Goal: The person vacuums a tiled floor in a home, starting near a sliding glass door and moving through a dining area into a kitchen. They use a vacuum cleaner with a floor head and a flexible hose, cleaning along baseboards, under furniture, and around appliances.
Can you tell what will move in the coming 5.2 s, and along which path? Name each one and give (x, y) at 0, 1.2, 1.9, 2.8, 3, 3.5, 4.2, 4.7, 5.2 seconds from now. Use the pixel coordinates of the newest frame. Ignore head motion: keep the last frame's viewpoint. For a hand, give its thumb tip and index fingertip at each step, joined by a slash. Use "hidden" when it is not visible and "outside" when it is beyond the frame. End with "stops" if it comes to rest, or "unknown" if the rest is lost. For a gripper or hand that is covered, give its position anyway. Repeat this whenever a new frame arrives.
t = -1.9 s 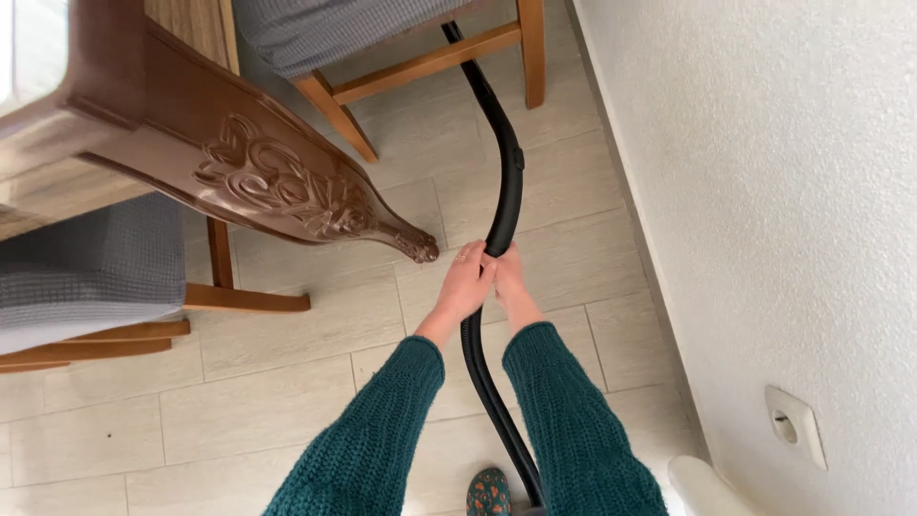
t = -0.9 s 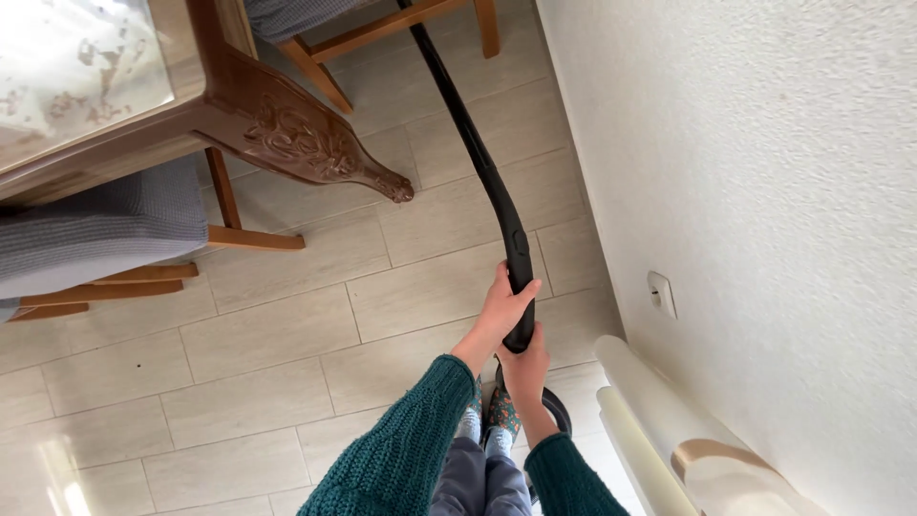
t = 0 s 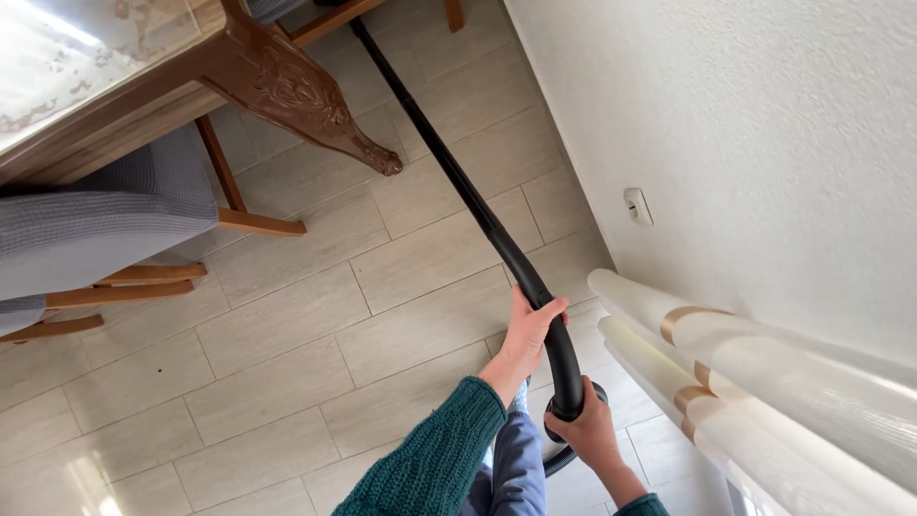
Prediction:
black vacuum wand with hose and floor head: (487, 222) (400, 315) outside outside outside outside outside outside outside
left hand: (567, 298)/(543, 290) (451, 370)/(436, 356) outside outside outside outside outside outside outside
right hand: (547, 416)/(566, 399) (450, 490)/(462, 468) outside outside outside outside outside outside outside

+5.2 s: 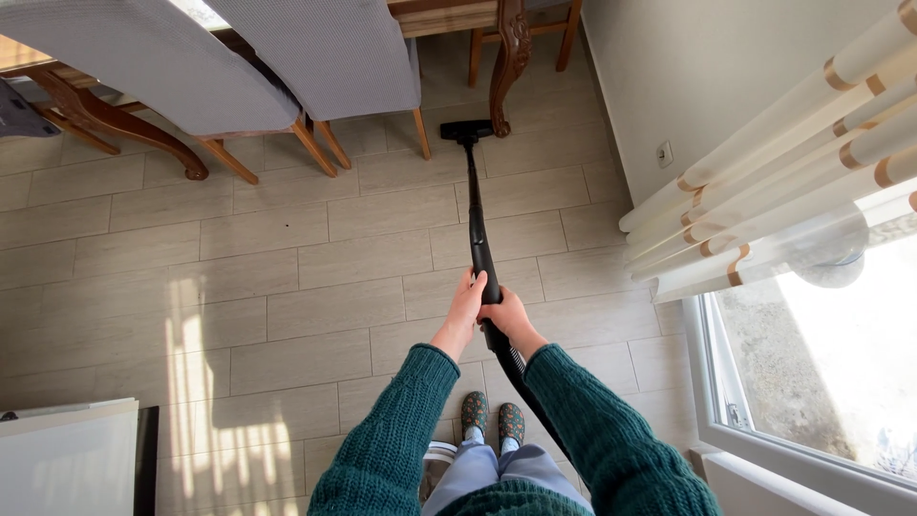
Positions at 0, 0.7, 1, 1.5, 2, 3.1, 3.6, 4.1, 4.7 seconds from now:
black vacuum wand with hose and floor head: (480, 247) (489, 182) (488, 209) (509, 272) (549, 352) (517, 314) (538, 336) (539, 381) (454, 360)
left hand: (488, 268)/(474, 266) (459, 284)/(461, 286) (473, 278)/(474, 280) (526, 279)/(508, 286) (583, 369)/(577, 373) (535, 326)/(523, 325) (570, 357)/(543, 347) (581, 395)/(561, 394) (494, 362)/(464, 375)
right hand: (476, 318)/(482, 303) (493, 233)/(505, 221) (497, 270)/(507, 256) (543, 384)/(549, 365) outside/(631, 494) (560, 447)/(565, 427) (609, 485)/(606, 452) outside/(650, 492) (592, 455)/(563, 421)

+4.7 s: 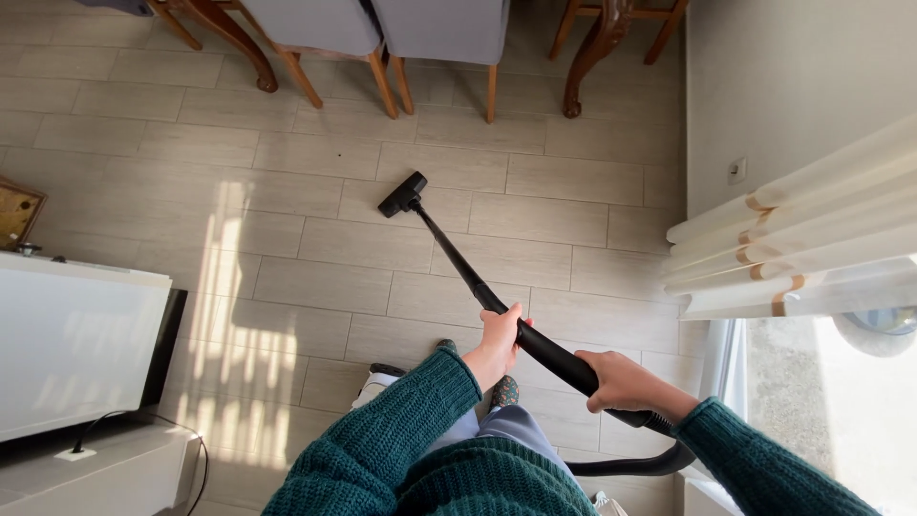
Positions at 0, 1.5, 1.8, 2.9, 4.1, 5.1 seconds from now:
black vacuum wand with hose and floor head: (483, 292) (295, 175) (294, 184) (485, 327) (274, 253) (284, 209)
left hand: (520, 304)/(486, 313) (313, 186)/(299, 190) (316, 200)/(298, 198) (551, 335)/(555, 350) (315, 256)/(311, 265) (323, 205)/(325, 212)
right hand: (597, 407)/(574, 374) (346, 265)/(350, 250) (346, 275)/(350, 256) (671, 409)/(638, 391) (367, 298)/(356, 284) (378, 224)/(370, 214)

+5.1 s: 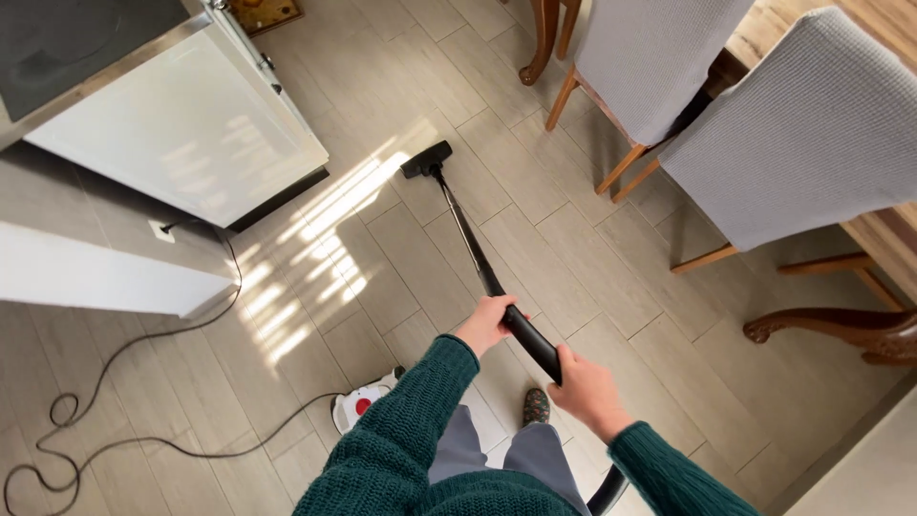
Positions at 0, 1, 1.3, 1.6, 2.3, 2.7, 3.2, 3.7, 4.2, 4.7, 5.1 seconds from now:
black vacuum wand with hose and floor head: (487, 277) (558, 281) (521, 256) (464, 217) (379, 142) (360, 110) (341, 52) (310, 14) outside outside outside
left hand: (517, 297)/(511, 300) (598, 294)/(586, 296) (558, 259)/(535, 269) (498, 227)/(473, 244) (416, 162)/(391, 175) (391, 127)/(368, 142) (372, 69)/(350, 84) (336, 28)/(317, 42) outside/(269, 1) outside outside
right hand: (556, 384)/(556, 364) (688, 356)/(677, 344) (630, 326)/(618, 301) (556, 294)/(548, 270) (451, 211)/(449, 190) (427, 172)/(424, 149) (408, 113)/(407, 92) (369, 69)/(369, 53) (312, 39)/(318, 21) (283, 15)/(290, 3) (301, 12)/outside

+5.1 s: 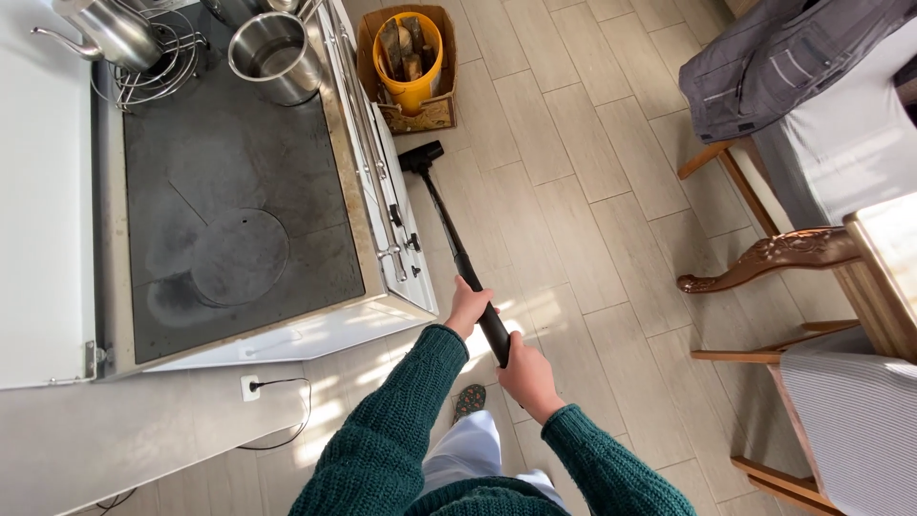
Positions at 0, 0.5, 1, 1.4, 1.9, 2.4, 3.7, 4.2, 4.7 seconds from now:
black vacuum wand with hose and floor head: (464, 265) (543, 368) (632, 493) outside (623, 449) (535, 286) (590, 306) (719, 438) outside
left hand: (498, 292)/(462, 276) (591, 407)/(543, 379) outside/(621, 493) outside (653, 469)/(625, 448) (563, 306)/(522, 292) (618, 332)/(570, 316) (761, 477)/(700, 438) outside
right hand: (500, 370)/(514, 344) (597, 491)/(607, 462) outside outside outside (578, 425)/(578, 365) (650, 465)/(641, 412) outside outside

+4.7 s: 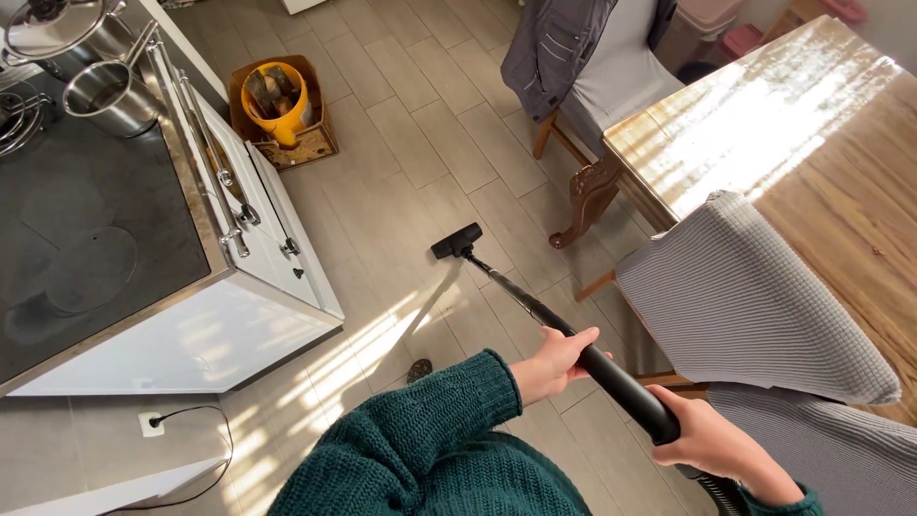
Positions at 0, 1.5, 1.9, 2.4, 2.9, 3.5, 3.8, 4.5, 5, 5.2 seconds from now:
black vacuum wand with hose and floor head: (542, 312) (387, 121) (365, 80) (370, 13) outside outside outside outside outside outside
left hand: (595, 328)/(569, 330) (417, 133)/(409, 146) (395, 96)/(387, 111) (397, 33)/(389, 43) outside/(371, 15) outside outside outside outside outside
right hand: (658, 457)/(634, 414) (444, 180)/(437, 161) (411, 127)/(407, 112) (423, 53)/(418, 48) (400, 1)/outside outside outside outside outside outside

